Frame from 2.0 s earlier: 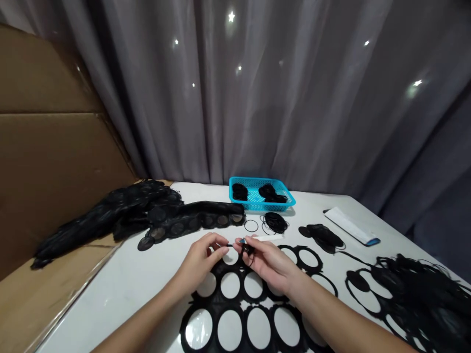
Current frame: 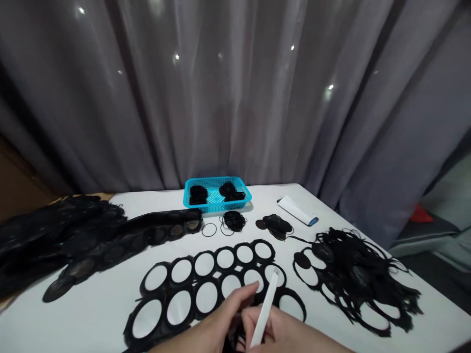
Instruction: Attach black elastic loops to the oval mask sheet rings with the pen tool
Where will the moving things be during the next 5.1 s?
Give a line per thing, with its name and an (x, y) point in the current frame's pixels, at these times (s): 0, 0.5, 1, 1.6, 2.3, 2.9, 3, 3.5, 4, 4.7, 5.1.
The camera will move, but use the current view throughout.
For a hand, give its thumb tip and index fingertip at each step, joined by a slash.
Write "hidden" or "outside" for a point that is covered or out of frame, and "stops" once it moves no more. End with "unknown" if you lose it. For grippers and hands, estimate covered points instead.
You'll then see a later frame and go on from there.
white pen tool with blue tip: (264, 313) (273, 287) (267, 267) (268, 265) (273, 270) (275, 261) (278, 260) (278, 260) (279, 261) (328, 235) (280, 240)
bundle of black elastic rings: (235, 333) (247, 308) (240, 288) (232, 283) (239, 288) (236, 287) (225, 264) (201, 178) (200, 200) stops
left hand: outside/(253, 286) (255, 345)/(251, 280) (231, 272)/(227, 256) (224, 265)/(220, 248) (222, 263)/(235, 260) (224, 259)/(236, 258) (228, 256)/(228, 241) (203, 185)/(204, 175) (198, 201)/(200, 200) (210, 209)/(215, 211) (266, 300)/(270, 267)
right hand: outside/(256, 342) (262, 316)/(265, 310) (254, 278)/(256, 281) (251, 270)/(256, 275) (253, 282)/(256, 289) (256, 263)/(253, 269) (257, 261)/(257, 271) (255, 263)/(261, 275) (258, 266)/(260, 279) (298, 223)/(296, 230) (268, 246)/(269, 249)

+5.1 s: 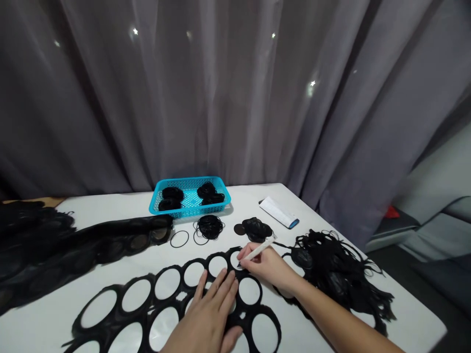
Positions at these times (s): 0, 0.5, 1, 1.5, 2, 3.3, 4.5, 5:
white pen tool with blue tip: (256, 252) (257, 252) (257, 258) (255, 262) (261, 258) (278, 294) (276, 310) (310, 252)
small bunch of thin black elastic loops: hidden hidden hidden hidden hidden (251, 295) (251, 294) (278, 253)
left hand: (237, 325)/(243, 285) (237, 323)/(243, 285) (238, 323)/(244, 284) (238, 323)/(245, 286) (234, 323)/(244, 284) outside/(257, 313) outside/(258, 313) outside/(259, 318)
right hand: (242, 260)/(244, 263) (243, 262)/(249, 265) (243, 266)/(246, 271) (241, 264)/(241, 271) (244, 267)/(250, 272) (255, 303)/(259, 309) (255, 313)/(254, 317) (295, 243)/(300, 256)

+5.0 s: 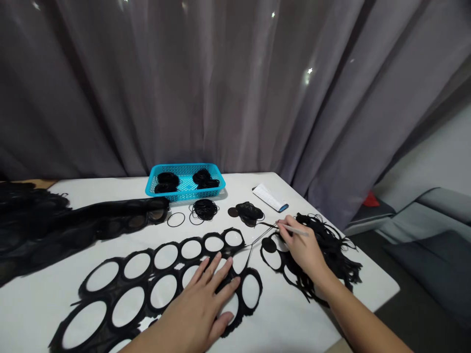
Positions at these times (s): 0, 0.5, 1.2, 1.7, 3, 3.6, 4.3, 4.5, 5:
white pen tool with blue tip: (293, 229) (285, 293) (314, 266) (304, 275) (256, 314) (259, 240) (239, 267) (239, 269) (245, 229)
black sheet with oval holes: (163, 292) (163, 292) (163, 292) (163, 292) (163, 292) (163, 292) (163, 292) (163, 292) (167, 304)
small bunch of thin black elastic loops: (265, 231) (258, 296) (281, 274) (270, 281) hidden (237, 245) (219, 274) (219, 273) (232, 235)
left hand: (231, 313)/(246, 282) outside/(257, 319) outside/(258, 316) outside/(263, 306) outside/(225, 339) outside/(224, 335) (213, 337)/(220, 290) (212, 338)/(220, 292) (207, 339)/(219, 293)
right hand: (281, 223)/(285, 233) (261, 297)/(268, 307) (287, 258)/(296, 264) (283, 271)/(287, 272) (233, 328)/(239, 337) (243, 240)/(249, 249) (219, 278)/(229, 283) (221, 279)/(229, 285) (238, 229)/(235, 236)

